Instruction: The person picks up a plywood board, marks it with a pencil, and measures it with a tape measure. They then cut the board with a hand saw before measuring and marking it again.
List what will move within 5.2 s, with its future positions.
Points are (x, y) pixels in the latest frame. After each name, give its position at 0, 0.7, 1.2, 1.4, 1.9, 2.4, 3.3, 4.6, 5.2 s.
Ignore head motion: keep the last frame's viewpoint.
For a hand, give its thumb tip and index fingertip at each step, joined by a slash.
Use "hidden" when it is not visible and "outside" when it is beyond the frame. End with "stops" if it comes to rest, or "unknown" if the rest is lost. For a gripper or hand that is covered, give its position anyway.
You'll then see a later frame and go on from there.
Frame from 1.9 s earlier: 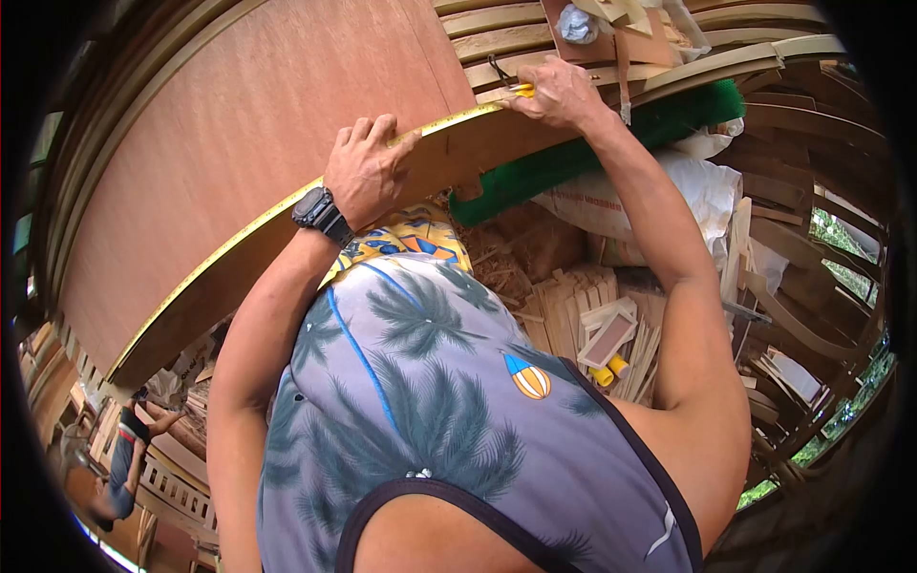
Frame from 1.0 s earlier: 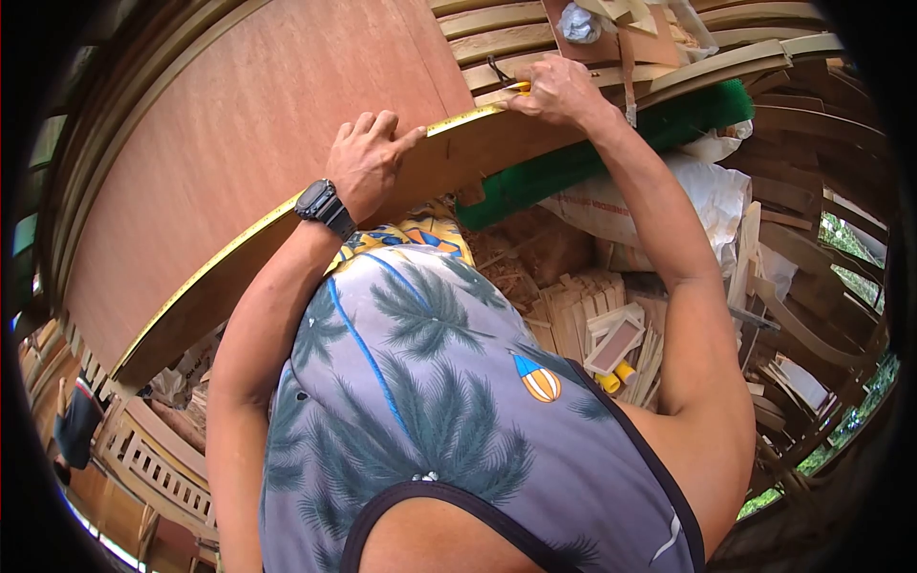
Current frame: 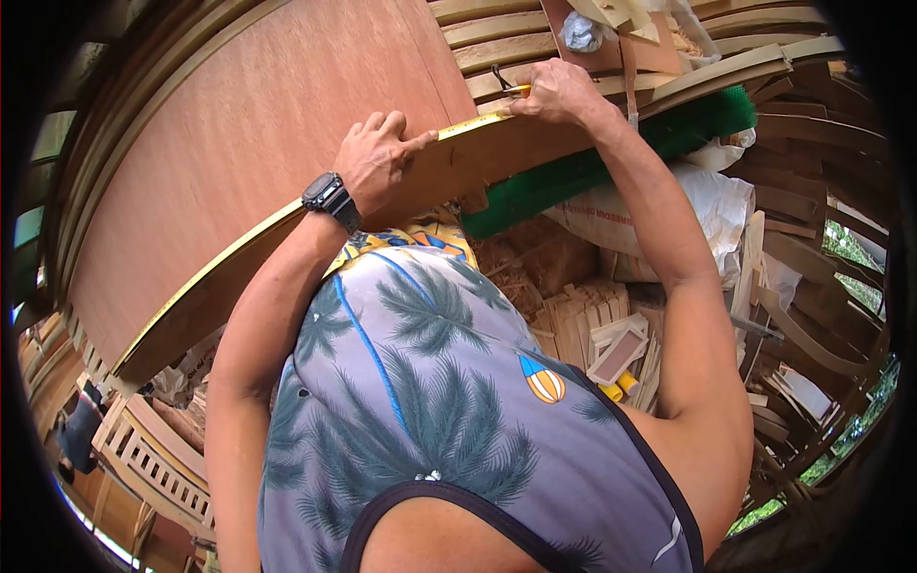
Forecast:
yellow tape measure: (527, 92) (525, 92) (526, 92) (525, 91) (523, 91) (522, 91) (536, 105) (545, 107) (537, 93)
left hand: (407, 155)/(434, 135) (406, 156)/(432, 137) (407, 156)/(433, 138) (406, 156)/(433, 137) (403, 156)/(430, 137) (405, 154)/(431, 137) (413, 147)/(435, 130) (510, 100)/(529, 113) (519, 107)/(533, 117)
right hand: (510, 109)/(525, 84) (511, 107)/(526, 86) (511, 107)/(529, 89) (508, 108)/(527, 89) (505, 107)/(524, 87) (503, 108)/(524, 87) (515, 114)/(537, 98) (524, 100)/(543, 90) (529, 93)/(526, 75)

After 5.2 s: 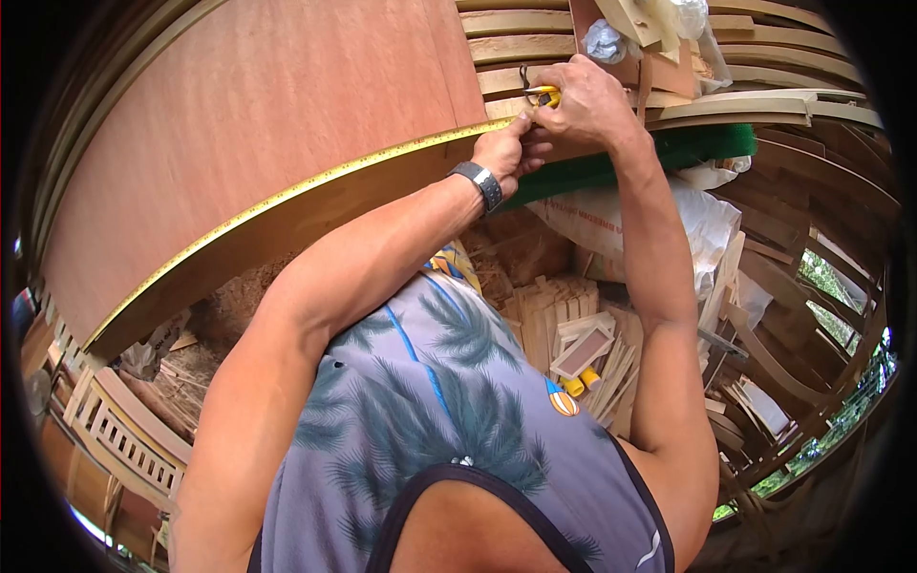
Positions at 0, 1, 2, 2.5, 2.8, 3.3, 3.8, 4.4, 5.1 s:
yellow tape measure: (552, 100) (556, 110) (526, 119) (322, 71) (255, 56) (228, 35) outside outside outside
yellow pencil: (540, 89) (545, 113) hidden hidden hidden hidden hidden hidden outside
left hand: (529, 110)/(541, 122) (511, 102)/(540, 116) (197, 232)/(218, 217) (73, 278)/(77, 268) (57, 242)/(61, 232) (61, 209)/(66, 197) (65, 201)/(73, 188) (125, 125)/(96, 145) (148, 107)/(108, 121)
right hand: (546, 101)/(545, 81) (568, 113)/(528, 99) (542, 125)/(499, 112) (438, 53)/(384, 41) (398, 20)/(345, 11) outside outside outside outside

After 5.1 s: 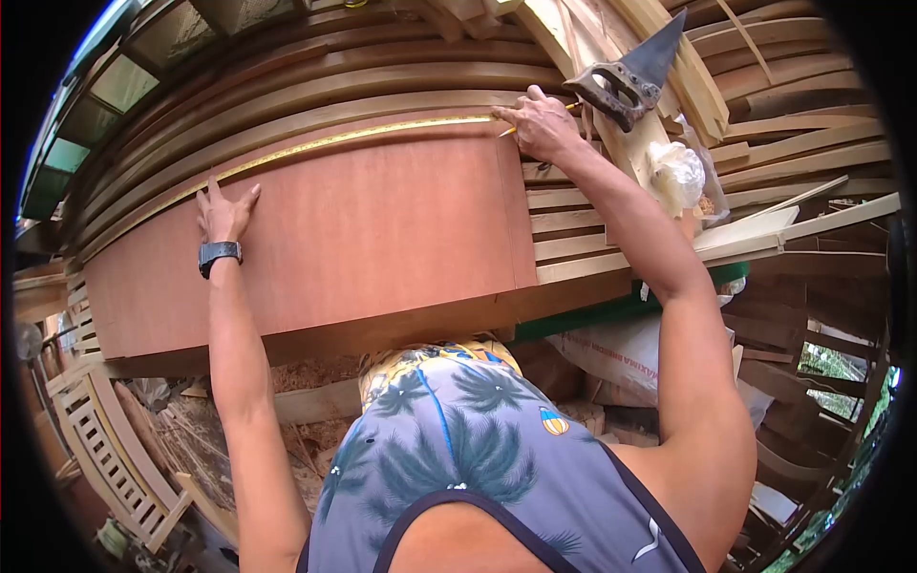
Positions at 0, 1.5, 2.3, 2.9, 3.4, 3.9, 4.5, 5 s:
yellow pencil: (533, 122) (518, 147) (530, 86) (534, 83) (532, 84) (530, 85) (531, 95) hidden
left hand: (255, 187)/(209, 176) (499, 148)/(485, 114) stops
right hand: (518, 125)/(499, 110) (524, 141)/(515, 112) (502, 80)/(496, 81) (508, 88)/(499, 97) (509, 92)/(500, 101) (507, 92)/(498, 100) (502, 100)/(502, 99) (511, 119)/(518, 104)

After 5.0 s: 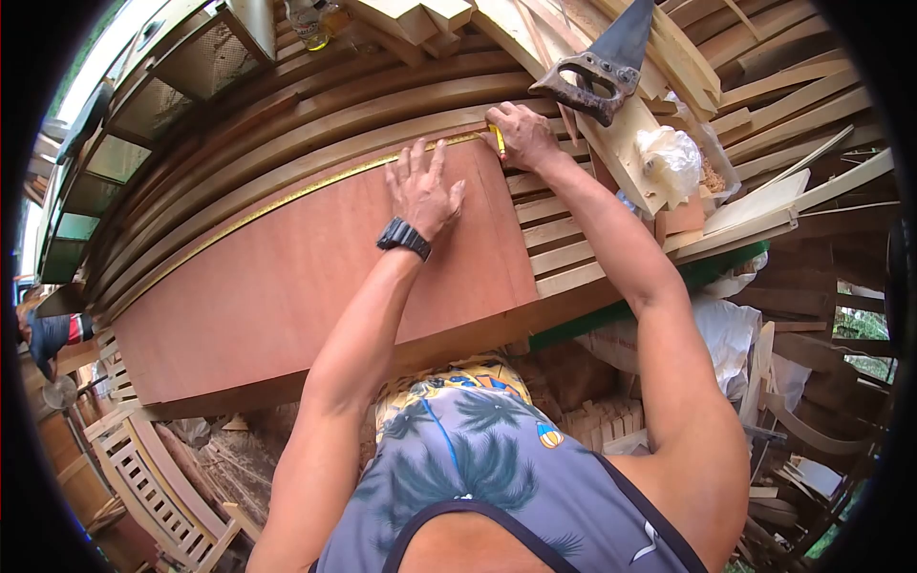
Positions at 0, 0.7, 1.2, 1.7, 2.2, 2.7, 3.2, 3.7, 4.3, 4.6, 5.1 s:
yellow tape measure: (499, 139) (394, 299) (355, 356) (566, 267) (592, 240) stops
yellow pencil: hidden hidden hidden hidden (644, 119) (661, 207) (665, 298) (551, 396) (551, 395) (549, 401) (550, 404)
hand saw: (610, 64) (610, 64) (610, 64) (610, 64) (610, 64) (607, 58) (644, 244) (495, 327) (507, 326) stops
left hand: (458, 182)/(440, 144) (150, 333)/(152, 324) (196, 355)/(207, 340) (318, 350)/(332, 343) (361, 330)/(372, 322) (347, 358)/(358, 349) (349, 315)/(351, 297) (431, 186)/(413, 124) (471, 213)/(454, 138) unknown
right hand: (486, 136)/(491, 118) (357, 321)/(376, 298) (329, 363)/(354, 354) (551, 260)/(574, 255) (655, 95)/(671, 99) (601, 81)/(601, 79) (634, 303)/(630, 297) (527, 403)/(525, 399) (531, 403)/(526, 393) (531, 409)/(525, 400) (530, 412)/(524, 401)

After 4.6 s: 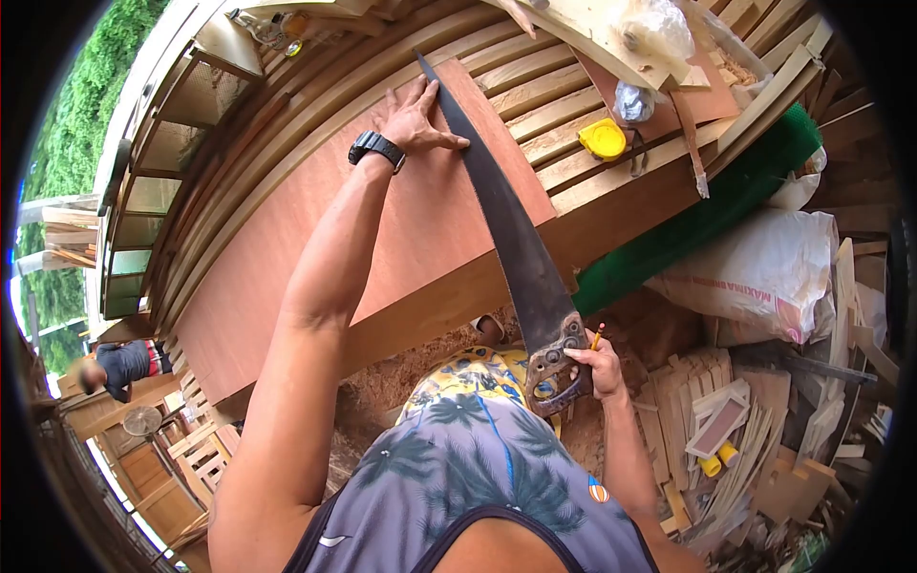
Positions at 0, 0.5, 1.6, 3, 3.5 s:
right hand: (574, 351)/(567, 342) (574, 355)/(567, 343) (571, 354)/(564, 343) (571, 354)/(565, 346) (581, 333)/(575, 329)

